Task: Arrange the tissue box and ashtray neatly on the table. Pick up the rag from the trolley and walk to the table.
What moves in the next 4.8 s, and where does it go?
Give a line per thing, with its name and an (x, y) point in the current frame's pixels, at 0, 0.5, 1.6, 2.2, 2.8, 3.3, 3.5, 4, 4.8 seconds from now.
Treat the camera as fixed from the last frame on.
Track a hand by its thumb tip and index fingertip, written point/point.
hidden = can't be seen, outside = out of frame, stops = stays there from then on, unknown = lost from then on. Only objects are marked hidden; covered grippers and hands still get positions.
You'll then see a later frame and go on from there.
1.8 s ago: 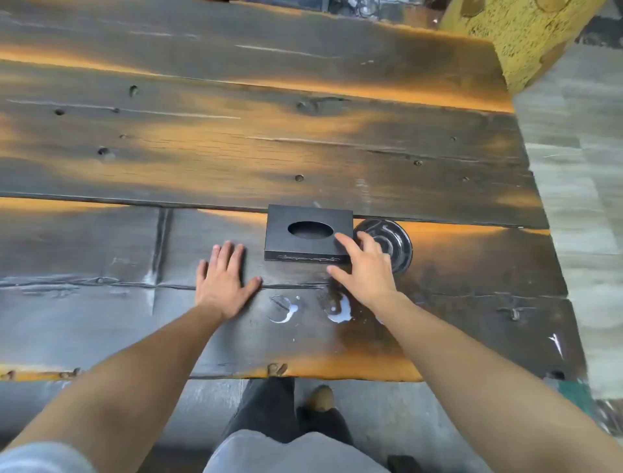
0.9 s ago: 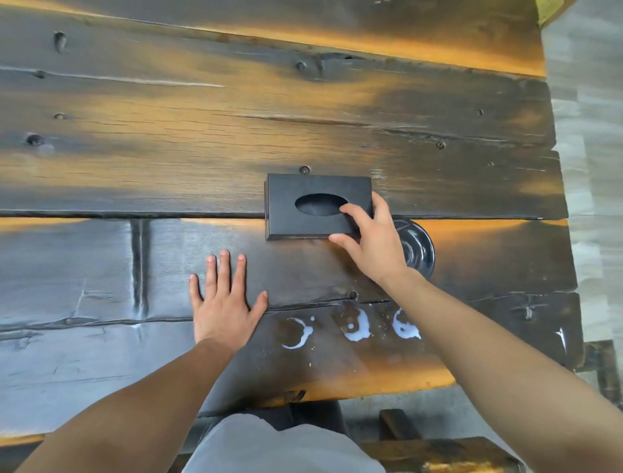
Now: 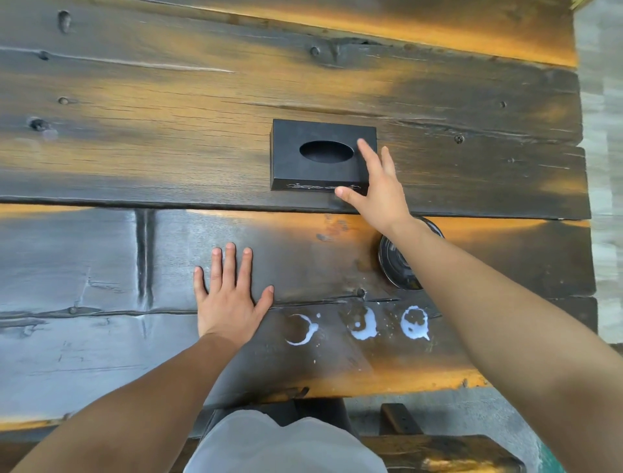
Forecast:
round black ashtray: (407, 255) (411, 252) (421, 198) (408, 157) (409, 157) (409, 157) (409, 157) (409, 157) hidden
left hand: (267, 285)/(242, 249) (269, 284)/(244, 251) (324, 244)/(303, 214) (324, 244)/(303, 214) (323, 244)/(302, 215) (318, 252)/(307, 221) (331, 290)/(320, 267) (439, 430)/(423, 418) (522, 436)/(493, 431)
right hand: (340, 188)/(360, 143) (424, 261)/(440, 253) (446, 225)/(443, 224) (429, 184)/(425, 185) (427, 208)/(426, 214) (431, 321)/(432, 322) (446, 378)/(445, 375) outside outside

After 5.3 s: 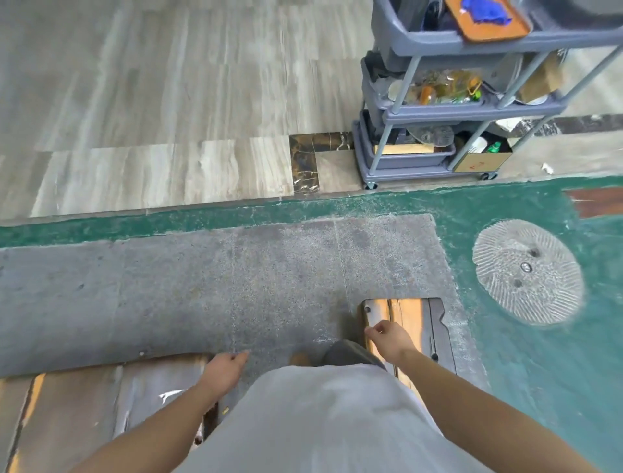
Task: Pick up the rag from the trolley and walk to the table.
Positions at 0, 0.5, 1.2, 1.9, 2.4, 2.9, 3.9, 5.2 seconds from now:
blue rag: (486, 10) (486, 10) (486, 10) (486, 10) (479, 5) (474, 11) (472, 16) (396, 155)
left hand: (246, 353)/(240, 377) (308, 245)/(296, 254) (320, 174)/(313, 185) (451, 45)/(446, 58) (456, 24)/(437, 28) (458, 28)/(437, 27) (449, 81)/(439, 106) (405, 239)/(415, 244)
right hand: (368, 328)/(373, 340) (410, 292)/(416, 303) (424, 152)/(426, 161) (490, 71)/(489, 77) outside (476, 6)/outside outside/(467, 0) (382, 157)/(395, 149)

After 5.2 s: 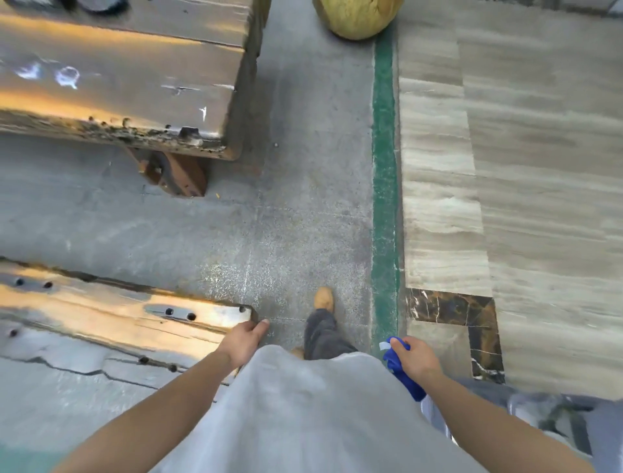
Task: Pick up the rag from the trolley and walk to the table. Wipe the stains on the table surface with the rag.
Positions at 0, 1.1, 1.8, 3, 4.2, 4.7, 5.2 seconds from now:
blue rag: (400, 368) (258, 194) (180, 162) outside outside outside (8, 95)
left hand: (267, 321)/(263, 340) (169, 273)/(186, 288) (59, 230)/(70, 247) outside outside outside outside
right hand: (394, 341)/(403, 361) (232, 182)/(246, 186) (152, 151)/(165, 156) outside outside outside outside

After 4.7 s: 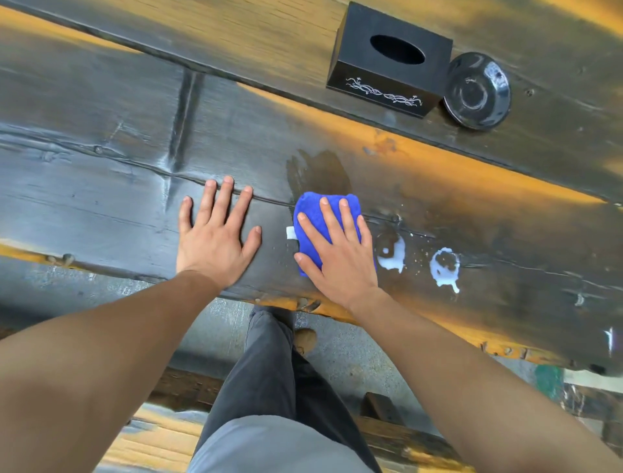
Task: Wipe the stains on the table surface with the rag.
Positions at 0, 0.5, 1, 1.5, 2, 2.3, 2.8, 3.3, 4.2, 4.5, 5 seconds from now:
blue rag: (327, 226) (345, 288) (418, 273) (394, 186) (421, 222) (434, 257) (448, 318) (503, 283) (502, 250) (511, 286) (514, 342)
left hand: (255, 226)/(242, 187) (254, 225)/(243, 187) (324, 238)/(317, 206) (321, 237)/(316, 206) (325, 238)/(316, 206) (324, 238)/(316, 206) (326, 238)/(319, 207) (373, 246)/(366, 211) stops
right hand: (303, 253)/(308, 217) (328, 295)/(330, 270) (400, 255)/(394, 238) (353, 198)/(360, 171) (363, 233)/(377, 202) (373, 264)/(388, 232) (398, 315)/(401, 290) (443, 273)/(439, 254) (417, 251)/(451, 228) (431, 278)/(462, 257) (456, 334)/(467, 316)

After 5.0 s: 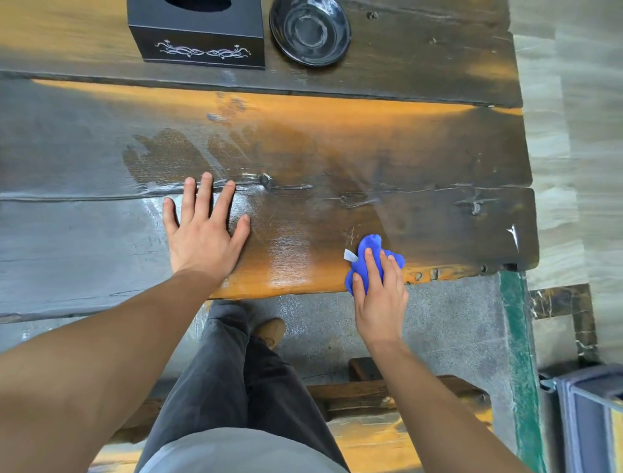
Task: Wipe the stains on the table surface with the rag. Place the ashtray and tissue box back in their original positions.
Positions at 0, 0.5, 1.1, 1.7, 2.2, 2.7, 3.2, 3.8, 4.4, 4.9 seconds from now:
round black ashtray: (310, 28) (310, 28) (310, 28) (310, 28) (306, 22) (318, 85) (312, 120) (313, 124) (312, 117) (312, 117)
blue rag: (373, 263) (394, 166) (389, 144) (383, 139) stops
left hand: (242, 214)/(225, 181) (243, 214)/(226, 182) (242, 213)/(226, 182) (166, 153)/(136, 116) stops
right hand: (359, 276)/(370, 255) (392, 175)/(395, 165) (368, 161)/(388, 139) (324, 55)/(323, 86) (324, 61)/(330, 59) (341, 121)/(342, 119) (335, 147)/(335, 149) (337, 140)/(338, 157) (218, 52)/(228, 5) (221, 43)/(225, 9)

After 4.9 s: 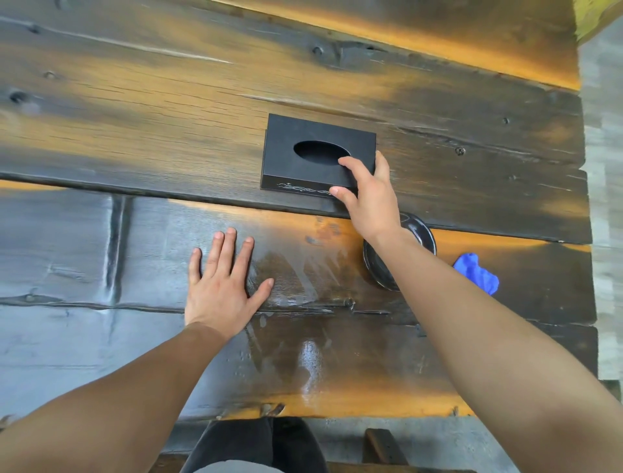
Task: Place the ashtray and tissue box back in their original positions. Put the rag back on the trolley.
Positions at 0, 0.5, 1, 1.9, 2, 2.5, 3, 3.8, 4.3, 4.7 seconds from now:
black tissue box: (317, 157) (315, 208) (312, 233) (308, 235) (308, 235) (308, 235) (308, 235) (308, 235) (308, 235) hidden
blue rag: (477, 274) (477, 274) (477, 274) (477, 274) (477, 274) (476, 293) (477, 297) (562, 468) outside outside
left hand: (268, 276)/(245, 235) (268, 277)/(234, 234) (269, 277)/(233, 235) (262, 279)/(235, 245) (257, 283)/(235, 256) (387, 346)/(381, 310) (399, 340)/(384, 301) (432, 359)/(407, 340) outside outside
right hand: (336, 188)/(344, 159) (333, 244)/(340, 216) (332, 268)/(340, 239) (377, 299)/(400, 270) (396, 308)/(418, 283) (461, 303)/(477, 281) (453, 305)/(458, 284) (553, 440)/(523, 433) outside outside

